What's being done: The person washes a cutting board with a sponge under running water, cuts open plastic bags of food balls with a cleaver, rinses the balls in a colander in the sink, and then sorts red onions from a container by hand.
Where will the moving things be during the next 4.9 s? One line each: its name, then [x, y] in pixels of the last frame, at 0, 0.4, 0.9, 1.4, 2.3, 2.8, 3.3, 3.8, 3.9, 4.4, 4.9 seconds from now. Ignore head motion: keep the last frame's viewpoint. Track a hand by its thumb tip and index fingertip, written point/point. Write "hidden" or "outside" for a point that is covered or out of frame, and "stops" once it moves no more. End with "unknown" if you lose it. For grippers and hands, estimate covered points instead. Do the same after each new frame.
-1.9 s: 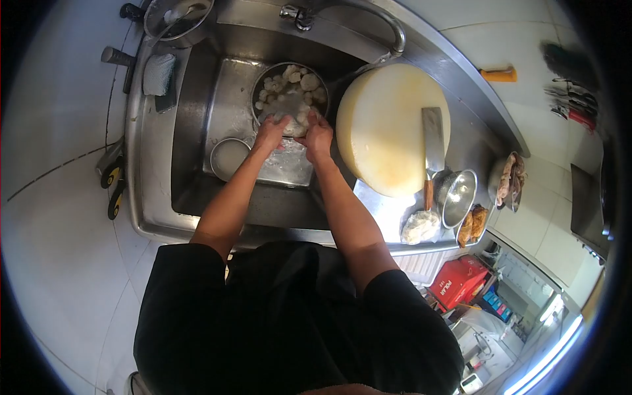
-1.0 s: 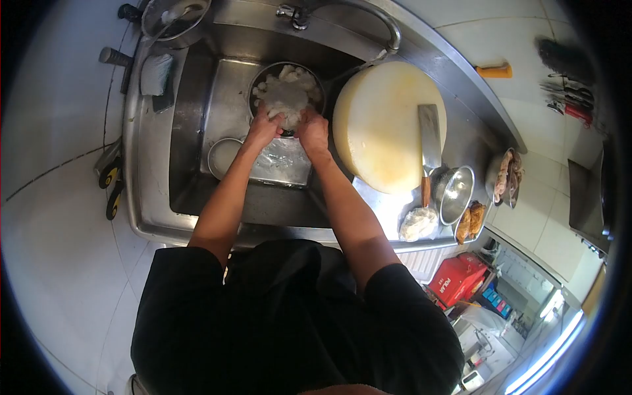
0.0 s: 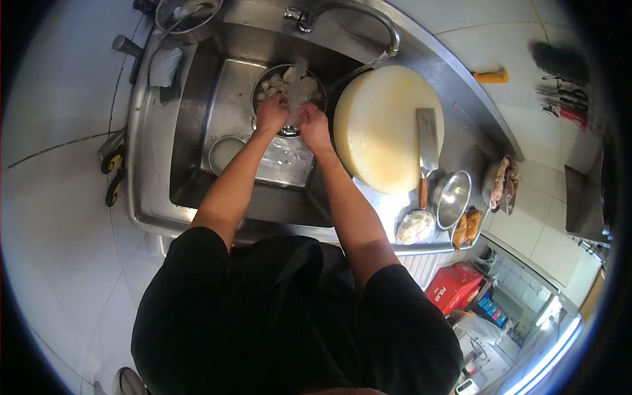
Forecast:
clear plastic food bag: [297, 91] [307, 84] [317, 95] [298, 85] [180, 247] hidden hidden hidden hidden hidden hidden
clear plastic food bag: [415, 227] [415, 227] [415, 227] [415, 227] [415, 227] [415, 227] [410, 217] [374, 228] [367, 229] [347, 216] [418, 187]
cleaver with wooden handle: [427, 150] [427, 150] [427, 150] [427, 150] [427, 150] [427, 150] [427, 150] [427, 150] [427, 150] [427, 149] [429, 170]
left hand: [285, 107]/[283, 101] [287, 98]/[288, 93] [306, 97]/[304, 79] [289, 85]/[289, 78] [165, 259]/[164, 243] [185, 294]/[187, 297] [283, 239]/[275, 240] [380, 225]/[371, 195] [373, 228]/[364, 207] [367, 218]/[360, 215] [431, 194]/[429, 185]
right hand: [302, 111]/[301, 108] [320, 91]/[317, 95] [337, 93]/[327, 92] [327, 143]/[331, 124] [348, 212]/[345, 217] [345, 225]/[342, 222] [423, 222]/[432, 223] [393, 243]/[393, 236] [390, 240]/[389, 234] [420, 207]/[432, 201] [418, 216]/[420, 213]

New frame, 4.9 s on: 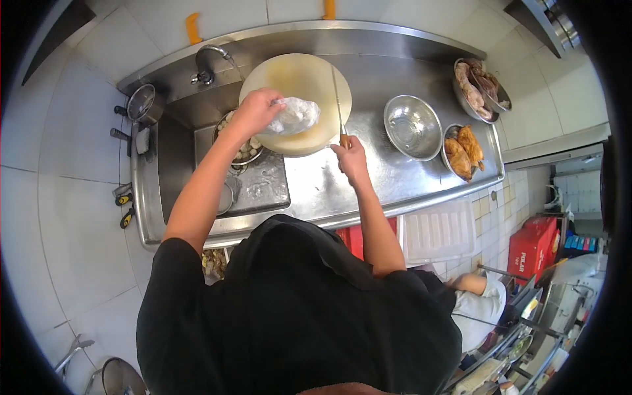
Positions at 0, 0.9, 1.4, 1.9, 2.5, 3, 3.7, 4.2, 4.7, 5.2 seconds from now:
clear plastic food bag: [291, 115] [309, 112] [302, 110] [291, 107] [280, 111] [267, 127] [222, 139] [219, 126] [177, 147] [174, 302]
cleaver with wooden handle: [339, 109] [299, 128] [285, 135] [337, 108] [327, 105] stops
left hand: [282, 106]/[279, 103] [287, 96]/[284, 94] [284, 80]/[282, 80] [274, 76]/[275, 78] [275, 107]/[266, 99] [254, 128]/[254, 124] [202, 126]/[215, 131] [210, 123]/[213, 128] [161, 158]/[163, 153] [167, 314]/[168, 311]
right hand: [336, 146]/[340, 144] [311, 163]/[308, 167] [297, 166]/[294, 168] [336, 140]/[344, 126] [327, 137]/[334, 118] [279, 107]/[283, 109] [230, 130]/[233, 138] [220, 116]/[224, 113] [246, 115]/[251, 108] [254, 130]/[260, 120]

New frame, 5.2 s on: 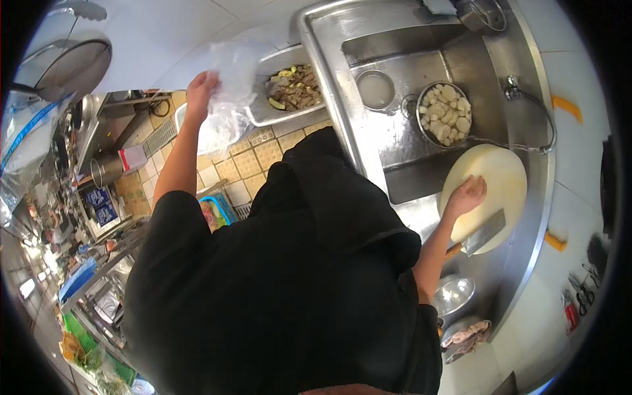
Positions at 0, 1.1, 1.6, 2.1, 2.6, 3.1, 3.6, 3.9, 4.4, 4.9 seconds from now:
cleaver with wooden handle: [478, 237] [478, 237] [478, 237] [478, 237] [478, 237] [478, 237] [478, 237] [478, 237] [491, 242] [513, 235]
curved metal faucet spout: [546, 112] [549, 143] [550, 121] stops
large clump of white food balls: hidden hidden hidden hidden hidden hidden [445, 128] [475, 147] [491, 213] [490, 214]
left hand: [216, 76]/[219, 73] [551, 142]/[542, 137] [509, 100]/[511, 116] [445, 130]/[453, 109] [448, 114]/[450, 111] [432, 131]/[437, 117] [448, 130]/[445, 122] [469, 153]/[478, 138] [483, 214]/[495, 205] [481, 214]/[489, 204]
right hand: [473, 176]/[480, 178] [467, 193]/[486, 200] [473, 208]/[489, 214] [474, 213]/[488, 218] [474, 213]/[489, 219] [473, 214]/[488, 220] [474, 215]/[489, 221] [475, 219]/[488, 225] [471, 261]/[475, 262] [495, 249]/[490, 237]

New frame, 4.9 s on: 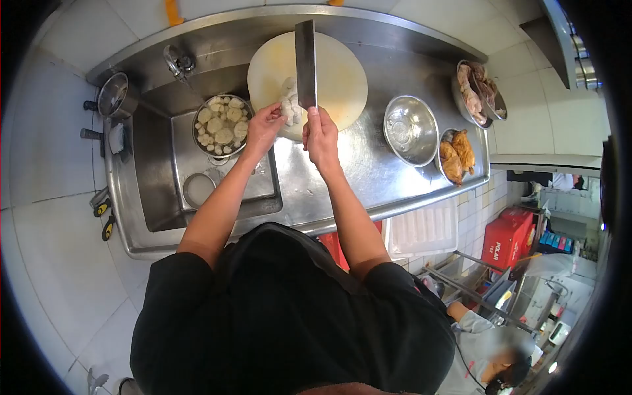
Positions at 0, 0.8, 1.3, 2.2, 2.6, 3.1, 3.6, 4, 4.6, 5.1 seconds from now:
cleaver with wooden handle: [307, 73] [304, 76] [309, 68] [316, 74] [307, 86] [339, 80] [335, 86] stops
large clump of white food balls: [289, 103] [287, 101] [292, 107] [294, 105] [295, 104] [299, 102] [292, 109] [228, 175] hidden hidden
left hand: [286, 118]/[280, 105] [287, 117]/[282, 110] [281, 103]/[284, 93] [289, 111]/[283, 94] [286, 108]/[282, 91] [299, 119]/[293, 101] [290, 117]/[285, 97] [228, 174]/[228, 162] [202, 134]/[198, 134] [211, 126]/[205, 123]
right hand: [313, 108]/[304, 112] [308, 109]/[301, 118] [320, 100]/[314, 113] [327, 104]/[321, 119] [318, 117]/[317, 121] [343, 111]/[352, 102] [297, 116]/[302, 105] [264, 163]/[263, 166] [260, 157]/[267, 138] [265, 165]/[267, 158]

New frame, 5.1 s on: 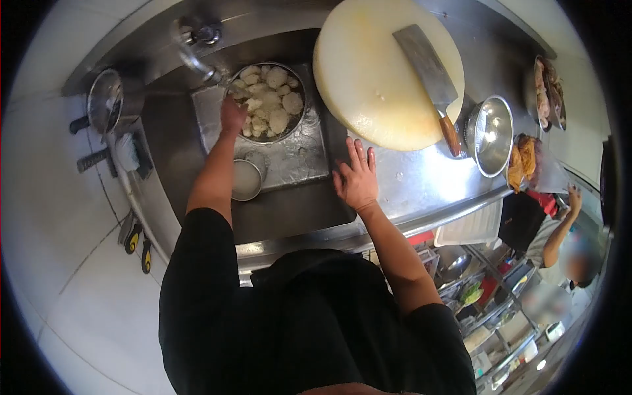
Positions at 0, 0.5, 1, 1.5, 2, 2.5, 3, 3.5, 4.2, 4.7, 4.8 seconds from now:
left hand: [247, 104]/[239, 99] [260, 102]/[246, 87] [256, 93]/[251, 84] [252, 78]/[241, 78] [262, 78]/[259, 72] [257, 85]/[258, 74] [248, 93]/[242, 89] [261, 96]/[249, 87] [286, 110]/[280, 104] [266, 117]/[263, 114] [264, 118]/[261, 115]

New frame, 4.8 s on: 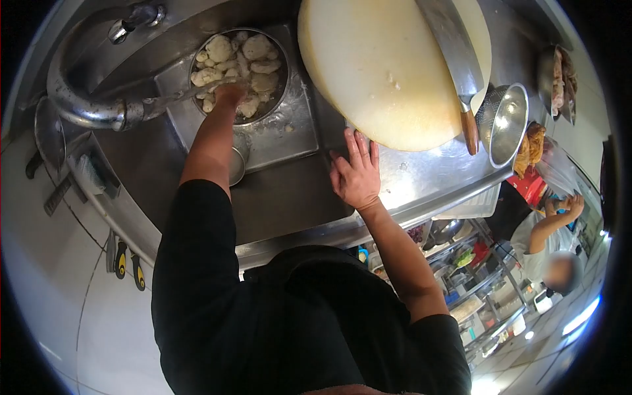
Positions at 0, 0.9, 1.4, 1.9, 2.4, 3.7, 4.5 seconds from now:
cleaver with wooden handle: [455, 57] [455, 57] [455, 57] [455, 57] [455, 57] [450, 55] [468, 140]
small clump of white food balls: hidden [257, 86] [254, 102] [323, 199] [297, 216] hidden hidden
left hand: [240, 92]/[237, 88] [265, 90]/[252, 73] [235, 99]/[258, 89] [311, 187]/[317, 173] [278, 206]/[292, 193] [382, 57]/[336, 16] [410, 174]/[437, 147]
right hand: [338, 167]/[335, 155] [338, 167]/[335, 158] [333, 170]/[335, 154] [314, 225]/[330, 174] [324, 216]/[323, 195] [467, 157]/[478, 144] [452, 210]/[452, 200]

